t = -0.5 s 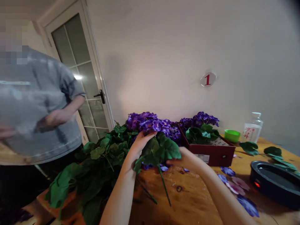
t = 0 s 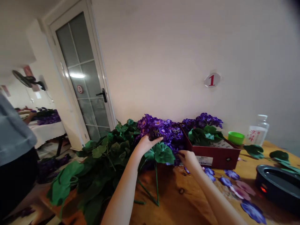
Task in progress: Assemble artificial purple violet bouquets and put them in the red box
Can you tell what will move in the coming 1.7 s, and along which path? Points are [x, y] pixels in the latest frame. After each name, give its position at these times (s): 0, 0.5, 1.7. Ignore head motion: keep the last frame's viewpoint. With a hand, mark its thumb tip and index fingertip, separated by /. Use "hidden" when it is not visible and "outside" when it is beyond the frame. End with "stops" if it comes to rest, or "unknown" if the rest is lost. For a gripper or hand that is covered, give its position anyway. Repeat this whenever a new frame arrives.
loose cluster of purple violet flowers: [177, 156] [180, 140] [201, 145]
left hand: [162, 139]/[159, 134] [157, 138]/[154, 137] [177, 144]/[177, 137]
right hand: [177, 154]/[177, 156] [195, 138]/[194, 138] [205, 132]/[208, 135]

